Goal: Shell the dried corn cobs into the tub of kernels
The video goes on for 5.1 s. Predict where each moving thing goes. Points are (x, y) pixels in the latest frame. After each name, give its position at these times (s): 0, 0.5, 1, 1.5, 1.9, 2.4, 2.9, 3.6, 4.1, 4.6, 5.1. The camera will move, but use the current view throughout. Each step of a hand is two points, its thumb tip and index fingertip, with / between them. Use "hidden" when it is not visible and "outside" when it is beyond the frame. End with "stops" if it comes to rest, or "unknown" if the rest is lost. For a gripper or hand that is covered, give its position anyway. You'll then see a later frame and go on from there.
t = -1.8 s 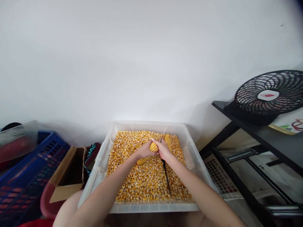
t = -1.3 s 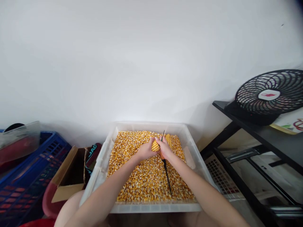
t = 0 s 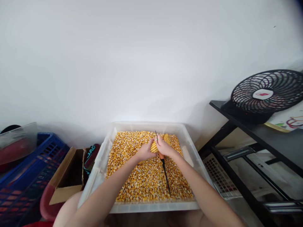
dried yellow corn cob: (152, 149) (152, 149) (152, 146) (152, 146) (152, 146) (151, 144) (152, 145) (139, 148) stops
green-handled screwdriver: (157, 139) (157, 139) (163, 135) (161, 136) (162, 135) (161, 135) (162, 135) (152, 140) (149, 143) stops
left hand: (156, 154)/(156, 140) (158, 155)/(157, 141) (157, 149)/(154, 138) (158, 150)/(154, 139) (157, 149)/(153, 140) (157, 148)/(152, 140) (158, 149)/(154, 137) (139, 132)/(144, 137) stops
right hand: (154, 141)/(155, 141) (155, 143)/(155, 142) (158, 136)/(162, 137) (155, 140)/(158, 138) (155, 137)/(159, 138) (156, 137)/(159, 138) (156, 136)/(159, 137) (152, 141)/(152, 143) (148, 144)/(146, 145) stops

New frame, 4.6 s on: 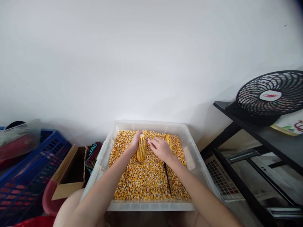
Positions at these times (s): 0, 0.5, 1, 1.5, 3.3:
dried yellow corn cob: (141, 148) (141, 148) (142, 148) (142, 149) (150, 153)

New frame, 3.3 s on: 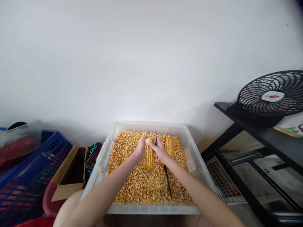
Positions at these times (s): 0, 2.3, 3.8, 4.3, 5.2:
dried yellow corn cob: (150, 154) hidden (136, 147) stops
green-handled screwdriver: (156, 141) (156, 138) (141, 146) (141, 148) (142, 149)
right hand: (150, 143)/(152, 143) (151, 138)/(151, 139) (142, 150)/(140, 150) (141, 151)/(141, 152) (143, 153)/(141, 155)

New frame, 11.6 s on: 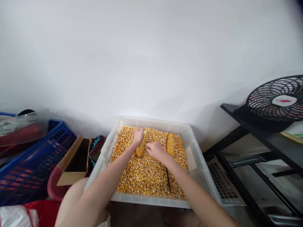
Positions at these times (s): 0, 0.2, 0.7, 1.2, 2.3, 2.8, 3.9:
dried yellow corn cob: (142, 144) (143, 146) (144, 146) (142, 144) (149, 143) (142, 143) (145, 143)
green-handled screwdriver: (148, 146) (150, 147) (154, 146) (151, 144) (156, 143) (157, 145) (151, 141)
left hand: (143, 129)/(144, 132) (146, 129)/(146, 134) (149, 132)/(149, 136) (143, 129)/(145, 132) (154, 134)/(154, 138) (149, 127)/(149, 132) (142, 123)/(142, 127)
right hand: (147, 148)/(148, 151) (149, 148)/(149, 151) (152, 149)/(151, 150) (148, 146)/(147, 146) (154, 145)/(153, 147) (156, 145)/(155, 148) (145, 143)/(145, 139)

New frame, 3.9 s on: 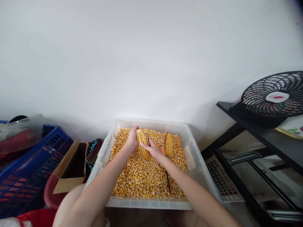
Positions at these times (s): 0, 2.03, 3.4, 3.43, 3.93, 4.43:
green-handled screwdriver: (149, 143) (154, 136) (147, 144) (147, 144) (151, 144) (148, 145)
left hand: (139, 125)/(140, 129) (143, 127)/(143, 128) (142, 129)/(142, 132) (142, 130)/(142, 132) (145, 131)/(146, 132) (140, 129)/(140, 131)
right hand: (142, 145)/(142, 141) (154, 134)/(151, 139) (147, 145)/(147, 149) (146, 145)/(147, 149) (147, 145)/(149, 150) (146, 145)/(148, 151)

